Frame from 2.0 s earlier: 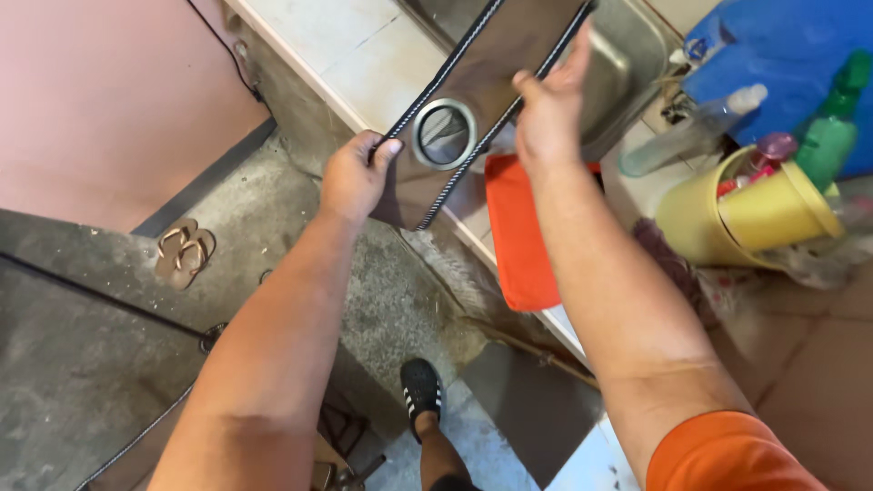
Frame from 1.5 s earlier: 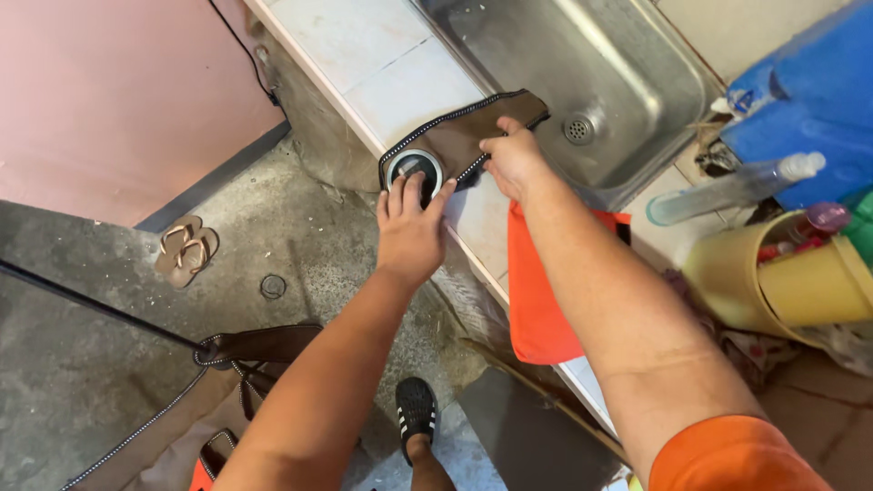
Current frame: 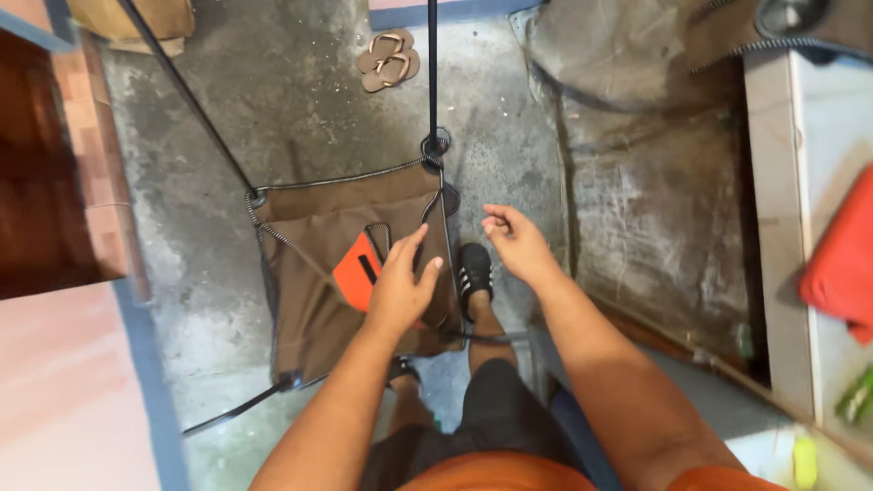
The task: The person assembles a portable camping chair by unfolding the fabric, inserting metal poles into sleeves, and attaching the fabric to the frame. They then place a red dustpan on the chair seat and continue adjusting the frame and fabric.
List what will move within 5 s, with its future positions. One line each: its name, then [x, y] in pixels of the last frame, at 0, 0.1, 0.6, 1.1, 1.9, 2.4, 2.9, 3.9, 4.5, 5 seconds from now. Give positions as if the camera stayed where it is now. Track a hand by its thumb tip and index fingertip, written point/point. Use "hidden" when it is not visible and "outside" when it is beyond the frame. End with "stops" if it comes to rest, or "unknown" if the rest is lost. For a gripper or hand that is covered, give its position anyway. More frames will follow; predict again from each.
plain brown armrest strap: [447, 195] [447, 195] [445, 190] [443, 195] [440, 151] outside [508, 46] [785, 468] outside [819, 224]
left hand: [437, 267]/[423, 230] [442, 240]/[427, 211] [437, 175]/[431, 180] [423, 175]/[428, 179] [412, 107]/[422, 110] outside [481, 129]/[472, 121] outside/[639, 464] [775, 273]/[760, 264] [774, 186]/[755, 176]
right hand: [490, 229]/[488, 211] [485, 204]/[481, 190] [450, 169]/[447, 148] [449, 176]/[451, 176] [441, 109]/[437, 112] outside outside outside outside outside

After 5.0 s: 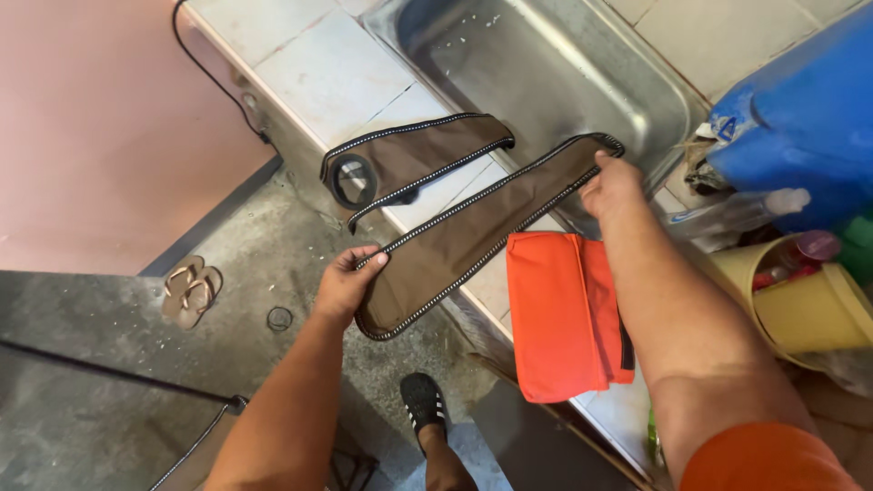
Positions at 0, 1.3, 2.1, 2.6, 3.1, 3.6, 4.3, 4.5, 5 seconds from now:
plain brown armrest strap: [480, 229] [425, 205] stops
brown and orange chair seat fabric: [198, 461] [198, 461] outside outside outside outside outside outside [216, 490]
black folding metal chair frame: [240, 406] [240, 406] [240, 406] [240, 406] [240, 406] [240, 406] [224, 486] [212, 487] [239, 474]
left hand: [383, 258]/[377, 251] outside outside outside outside outside outside outside outside
right hand: [600, 151]/[597, 147] outside outside outside outside [366, 476]/[380, 457] outside outside outside

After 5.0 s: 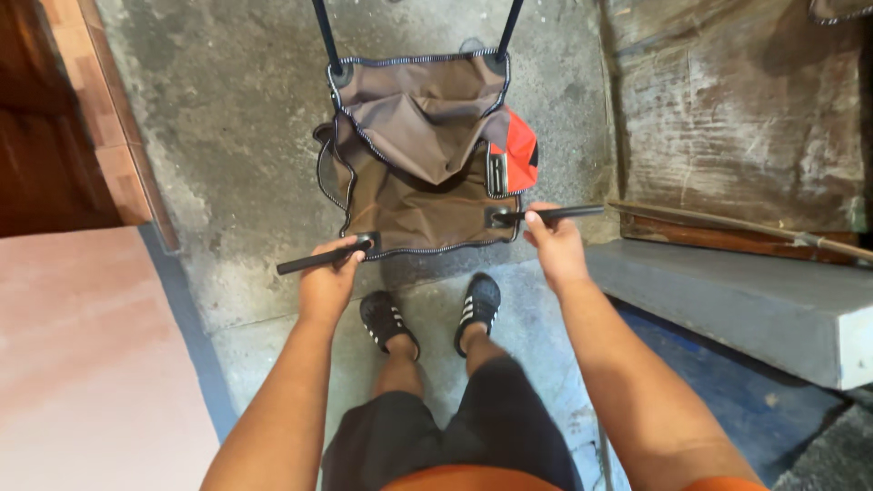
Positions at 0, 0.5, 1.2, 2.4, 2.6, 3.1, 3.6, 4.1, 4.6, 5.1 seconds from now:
brown and orange chair seat fabric: [426, 153] [421, 155] [422, 153] [368, 168] [380, 160] [429, 131] [448, 130] [453, 133] [467, 143] [480, 127]
left hand: [360, 256]/[352, 242] [343, 258]/[349, 264] [335, 263]/[335, 265] [233, 278]/[249, 272] [269, 244]/[274, 241] [424, 189]/[418, 180] [503, 199]/[483, 190] [495, 201]/[488, 197] [441, 175]/[439, 170] [447, 118]/[448, 109]
right hand: [531, 217]/[535, 208] [386, 286]/[383, 271] [378, 261]/[367, 265] [280, 284]/[273, 294] [324, 261]/[303, 275] [544, 231]/[534, 234] [526, 220]/[523, 217] [544, 218]/[544, 213] [580, 215]/[576, 206] [619, 199]/[611, 181]

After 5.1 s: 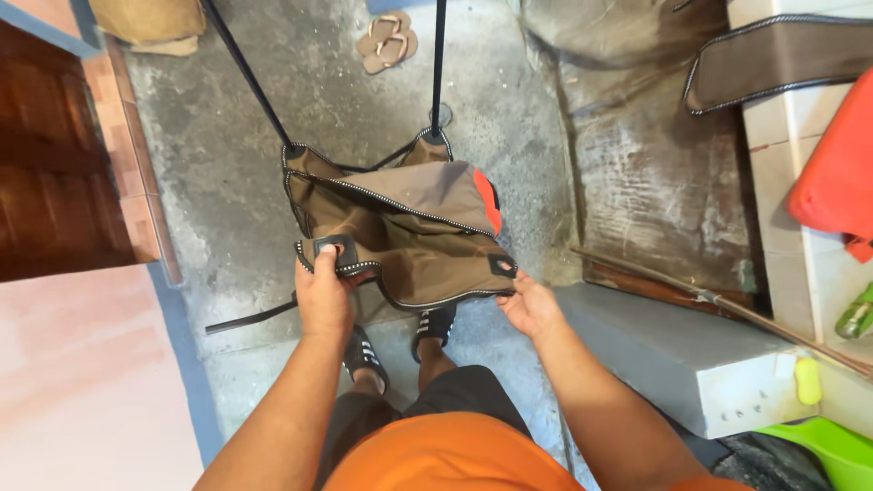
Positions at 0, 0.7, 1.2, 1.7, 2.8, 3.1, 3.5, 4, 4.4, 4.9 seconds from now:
brown and orange chair seat fabric: [398, 221] [401, 200] [417, 186] [407, 161] [410, 146] [406, 118] [382, 49] outside outside outside
left hand: [327, 246]/[333, 236] [343, 265]/[312, 261] [355, 181]/[341, 188] [333, 151]/[329, 152] [349, 153]/[340, 161] [328, 134]/[326, 136] [274, 52]/[272, 54] outside outside outside
right hand: [509, 275]/[500, 262] [504, 222]/[502, 225] [493, 188]/[498, 191] [474, 127]/[478, 134] [479, 123]/[480, 130] [484, 89]/[479, 96] [491, 11]/[481, 16] outside outside outside

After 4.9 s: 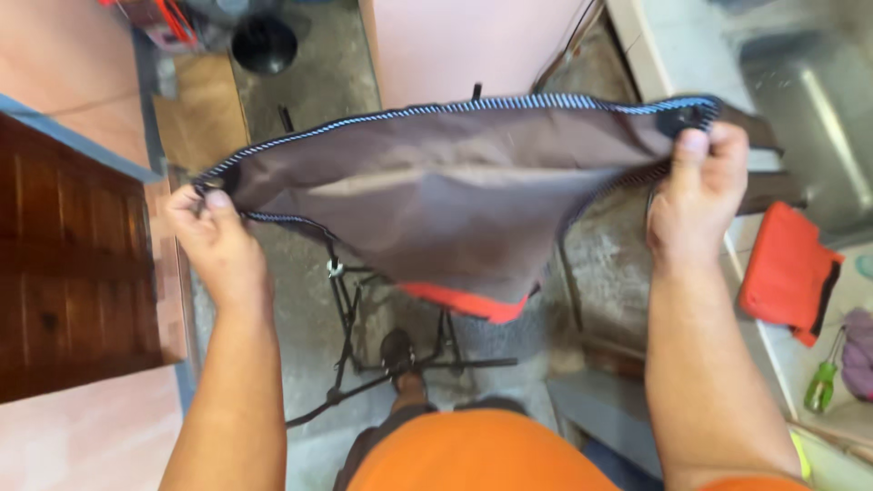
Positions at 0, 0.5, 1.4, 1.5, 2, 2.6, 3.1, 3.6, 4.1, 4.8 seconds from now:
brown and orange chair seat fabric: [450, 198] [484, 198] [557, 255] [551, 258] [569, 270] [709, 159] [647, 171] [680, 187] stops
black folding metal chair frame: [396, 321] [396, 321] [396, 321] [396, 321] [396, 321] [396, 321] [396, 321] [396, 321] [406, 309] [417, 320]
left hand: [224, 194]/[210, 185] [329, 251]/[316, 247] [454, 233]/[445, 227] [460, 234]/[454, 224] [568, 178]/[562, 175] [851, 128]/[870, 69] [740, 219]/[753, 179] [546, 340]/[540, 306] [313, 408]/[264, 412] [363, 366]/[363, 362]
right hand: [677, 131]/[684, 129] [793, 190]/[792, 191] [846, 289]/outside [827, 305]/[872, 312] [799, 329]/[819, 336] outside [752, 225]/[782, 208] [562, 342]/[558, 325] [518, 336]/[515, 337] [482, 353]/[477, 352]

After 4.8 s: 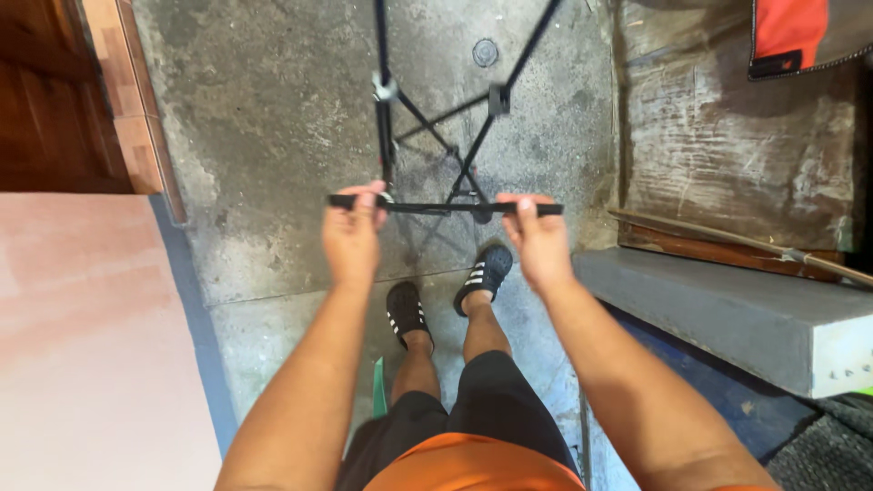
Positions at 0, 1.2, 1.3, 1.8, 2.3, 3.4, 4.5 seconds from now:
black folding metal chair frame: [439, 153] [442, 184] [441, 182] [425, 175] [494, 169] [522, 106] [460, 147]
left hand: [367, 194]/[367, 190] [421, 252]/[412, 212] [406, 247]/[397, 216] [366, 192]/[343, 166] [497, 125]/[491, 118] outside [389, 40]/[392, 40]
right hand: [524, 199]/[518, 198] [483, 227]/[490, 213] [471, 253]/[481, 236] [413, 208]/[412, 211] [559, 206]/[542, 216] outside [463, 254]/[465, 247]

